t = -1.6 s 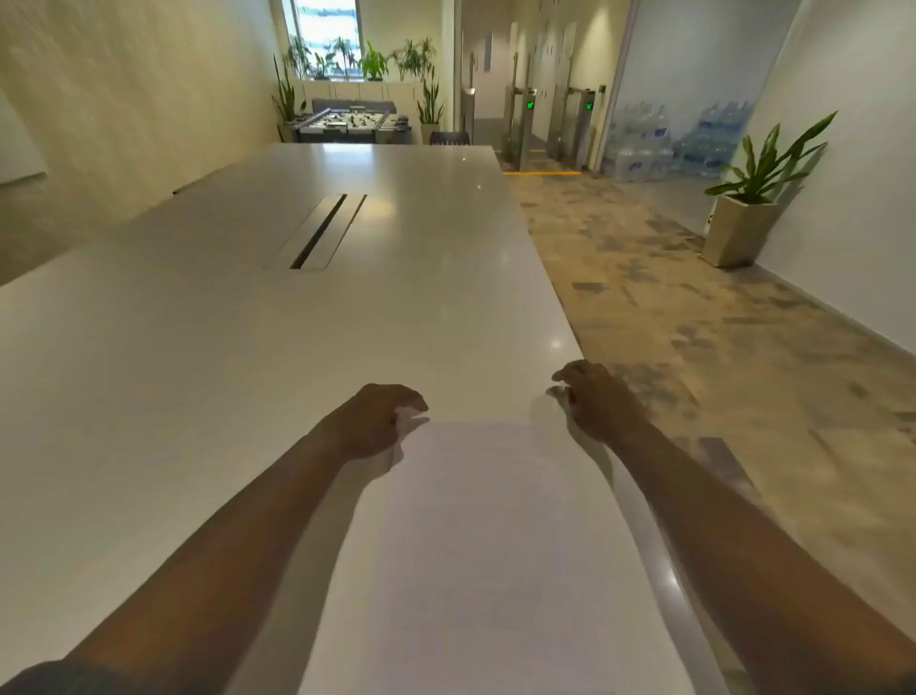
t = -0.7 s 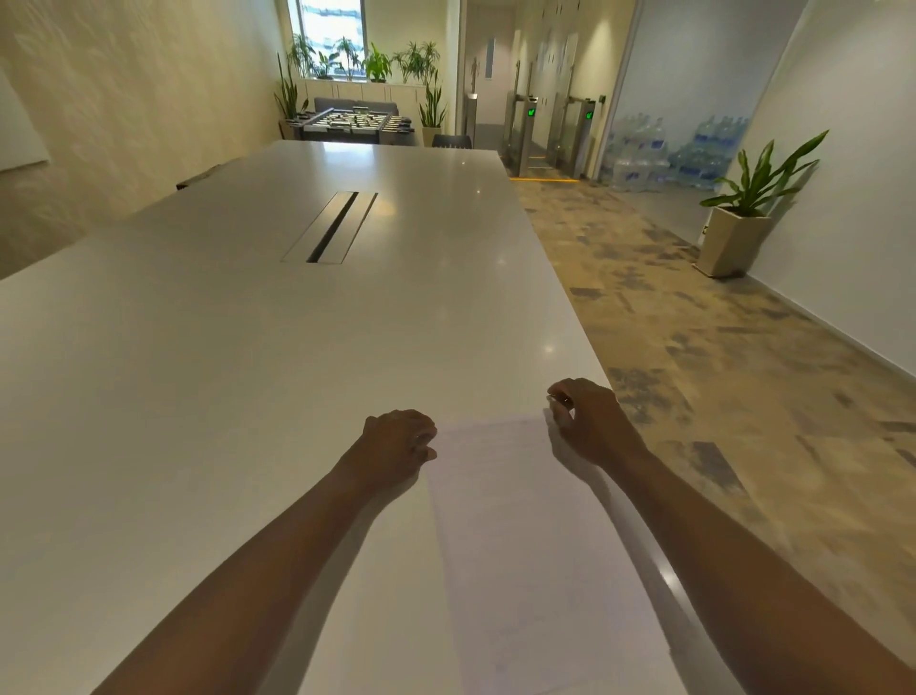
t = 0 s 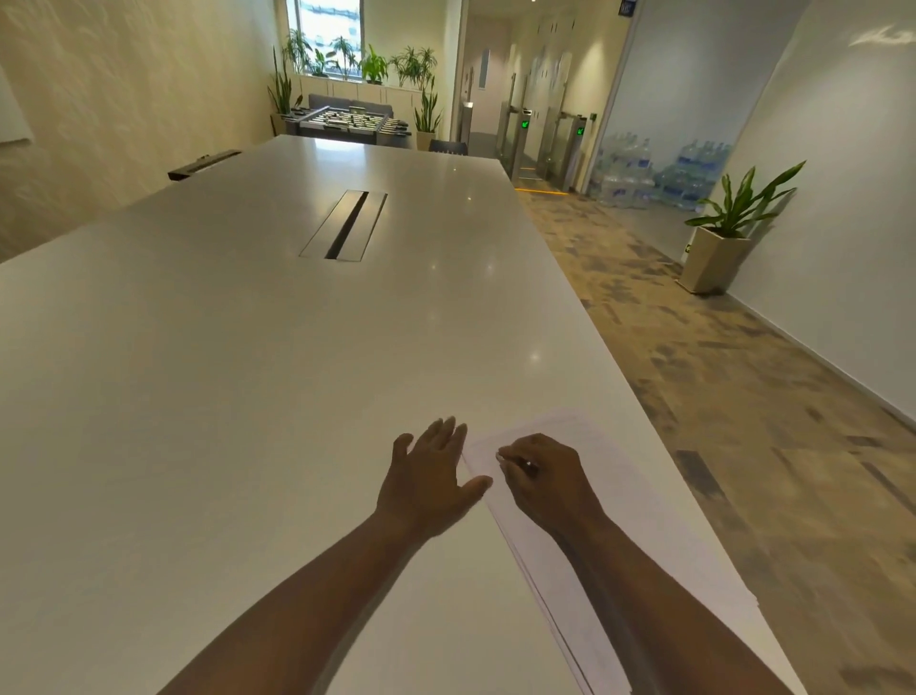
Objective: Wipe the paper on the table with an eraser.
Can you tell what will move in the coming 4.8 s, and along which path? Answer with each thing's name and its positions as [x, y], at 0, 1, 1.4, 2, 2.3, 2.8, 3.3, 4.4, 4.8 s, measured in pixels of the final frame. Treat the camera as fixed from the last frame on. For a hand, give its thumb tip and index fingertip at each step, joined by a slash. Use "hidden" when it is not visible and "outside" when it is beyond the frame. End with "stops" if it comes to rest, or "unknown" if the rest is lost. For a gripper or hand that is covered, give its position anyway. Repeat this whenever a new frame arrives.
stack of white paper sheets: [608, 509] [592, 498] stops
small white eraser: [502, 459] [484, 439] [476, 448] [493, 447] [493, 439] hidden hidden hidden hidden
right hand: [507, 460]/[498, 454] [489, 439]/[481, 439] [485, 447]/[476, 449] [501, 449]/[492, 442] [498, 443]/[487, 440] [498, 448]/[488, 452] [501, 452]/[498, 468] [538, 444]/[542, 463] [544, 444]/[549, 461]

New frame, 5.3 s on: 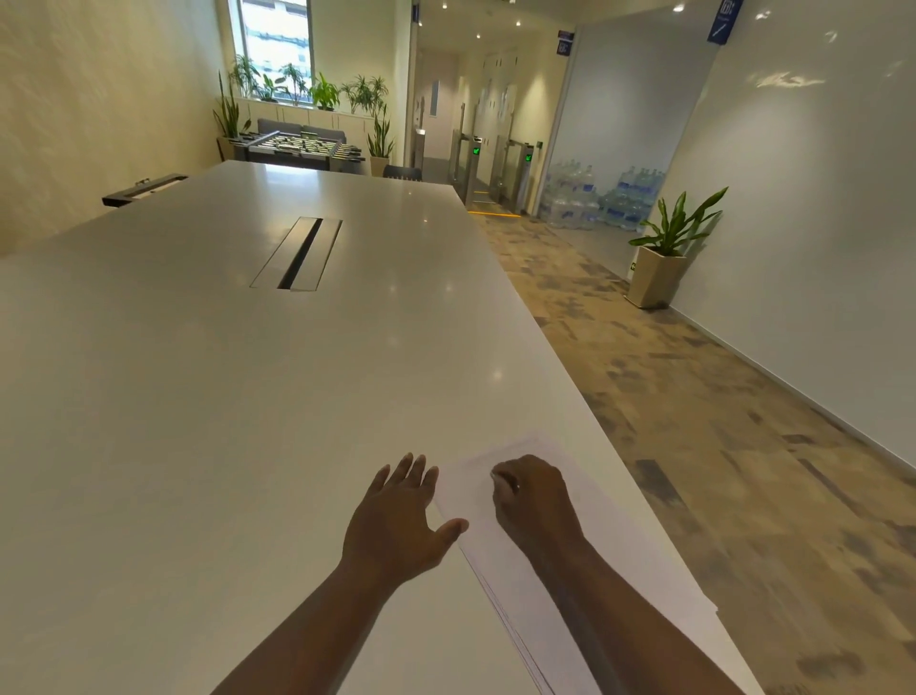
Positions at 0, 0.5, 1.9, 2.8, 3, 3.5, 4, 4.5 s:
right hand: [504, 480]/[501, 494] [501, 473]/[495, 481] [505, 458]/[507, 476] [538, 461]/[543, 474] [519, 460]/[529, 475] [521, 459]/[531, 477] [552, 456]/[558, 454] [541, 453]/[546, 457]

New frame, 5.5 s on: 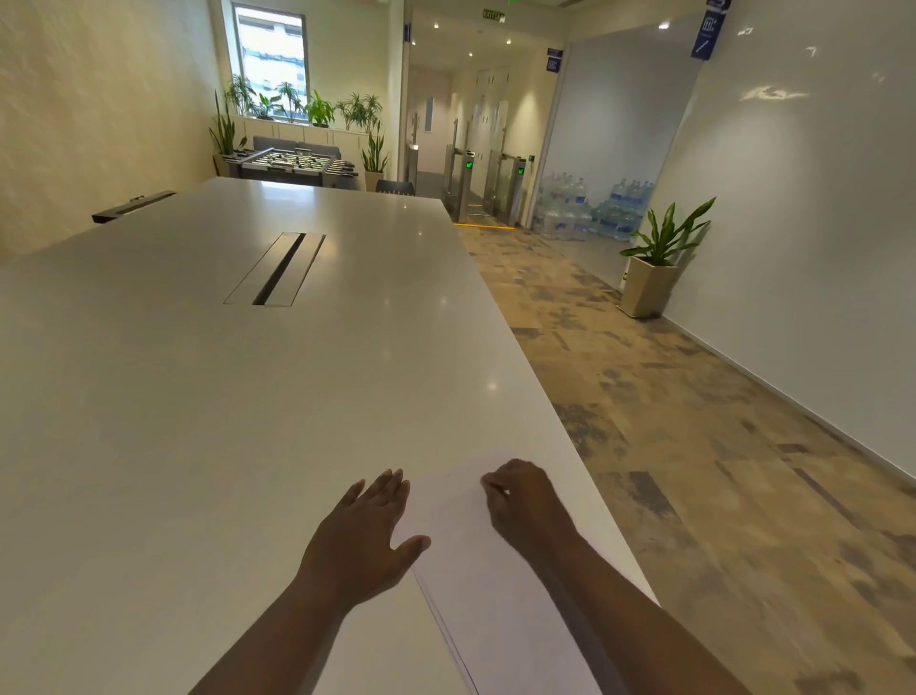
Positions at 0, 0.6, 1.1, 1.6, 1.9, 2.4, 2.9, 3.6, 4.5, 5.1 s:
small white eraser: [485, 481] [501, 480] [514, 480] [484, 493] [464, 501] [430, 516] hidden hidden hidden [442, 521]
left hand: [423, 531]/[404, 468] [423, 533]/[404, 470] [423, 531]/[404, 469] [423, 533]/[405, 468] [423, 532]/[405, 470] [437, 559]/[405, 469] stops
right hand: [502, 492]/[503, 508] [507, 493]/[514, 512] [533, 493]/[543, 505] [520, 488]/[525, 499] [509, 489]/[515, 506] [446, 516]/[449, 541] [500, 497]/[501, 521] [455, 496]/[452, 520] [457, 509]/[456, 535] [450, 517]/[442, 528]

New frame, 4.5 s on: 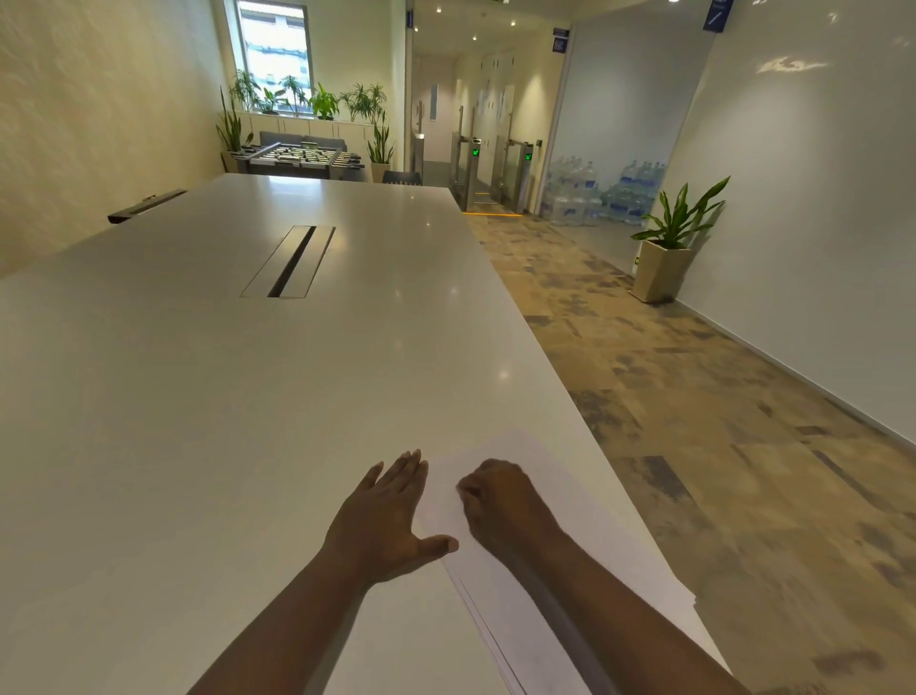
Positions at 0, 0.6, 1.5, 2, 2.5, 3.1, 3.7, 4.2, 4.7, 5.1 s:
small white eraser: hidden [459, 499] [503, 501] [458, 537] [484, 525] [460, 526] [487, 508] [525, 489] [544, 477] [538, 479]
left hand: [456, 535]/[422, 452] [456, 536]/[421, 453] [456, 535]/[421, 452] [456, 537]/[421, 452] [458, 535]/[419, 449] [462, 552]/[417, 469] stops
right hand: [474, 488]/[474, 512] [467, 495]/[460, 505] [514, 498]/[507, 513] [477, 534]/[478, 563] [490, 533]/[484, 527] [474, 524]/[466, 534] [502, 516]/[505, 534] [539, 497]/[540, 523] [563, 489]/[570, 500] [554, 485]/[553, 505]

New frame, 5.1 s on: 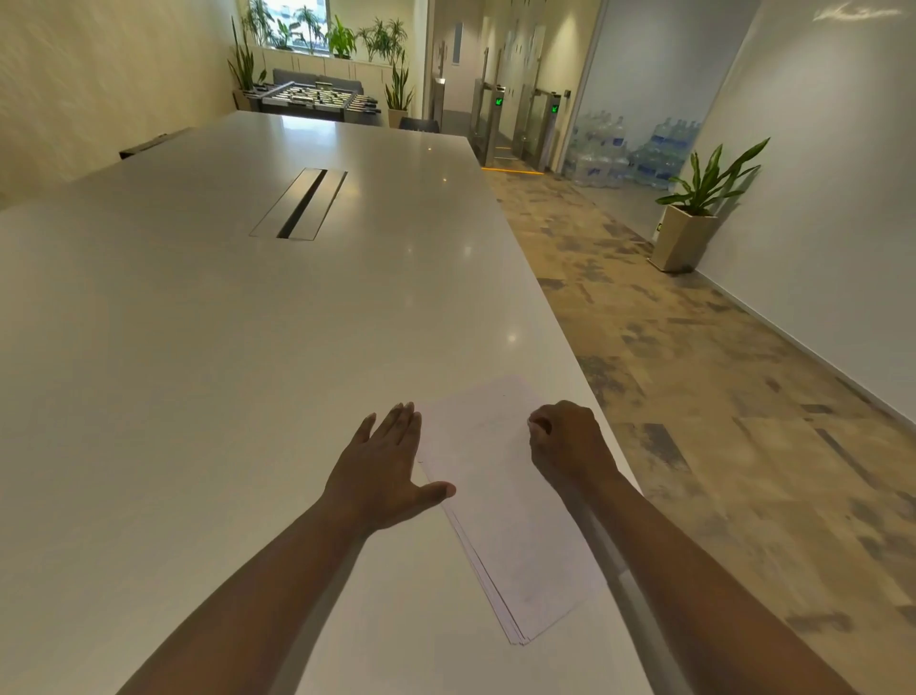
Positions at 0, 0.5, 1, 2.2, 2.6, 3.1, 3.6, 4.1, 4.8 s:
small white eraser: [531, 423] [532, 432] [477, 441] [496, 419] [502, 420] [460, 433] [446, 427] [498, 439] [525, 416]
right hand: [547, 429]/[544, 447] [546, 435]/[548, 440] [484, 440]/[485, 457] [515, 428]/[526, 432] [521, 431]/[524, 437] [473, 435]/[474, 458] [453, 426]/[452, 447] [510, 444]/[498, 455] [547, 430]/[549, 442]

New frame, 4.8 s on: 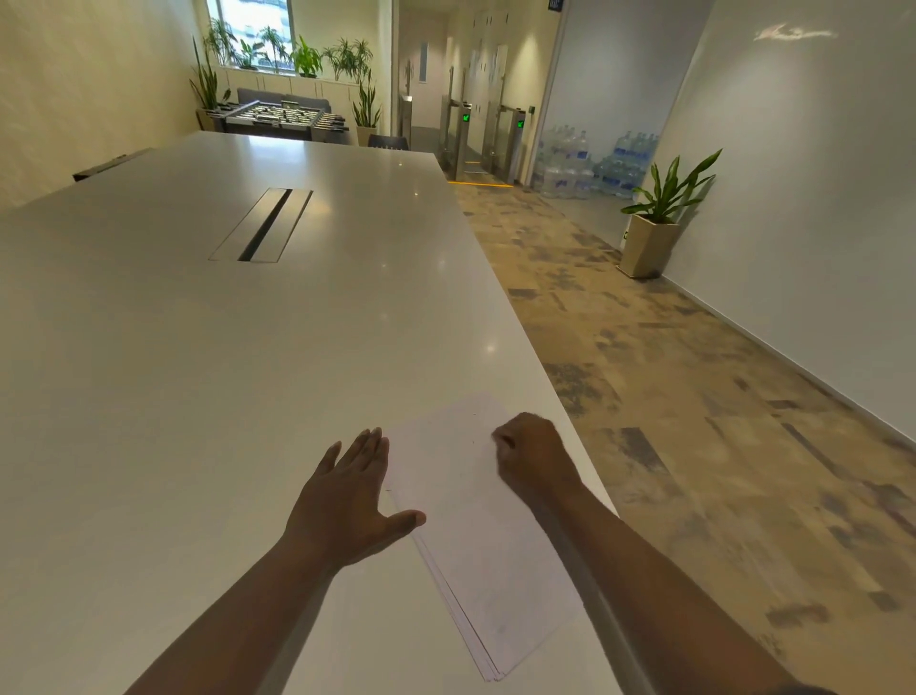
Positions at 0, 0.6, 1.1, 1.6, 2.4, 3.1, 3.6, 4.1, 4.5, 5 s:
small white eraser: [495, 436] [481, 435] [516, 427] [500, 438] [522, 420] [467, 453] [477, 448] [481, 437] [442, 447] [490, 425]
right hand: [518, 449]/[520, 461] [503, 445]/[505, 465] [539, 445]/[540, 442] [521, 448]/[527, 464] [534, 427]/[545, 437] [483, 452]/[481, 473] [494, 449]/[493, 473] [498, 447]/[504, 463] [464, 450]/[470, 475] [510, 436]/[504, 451]

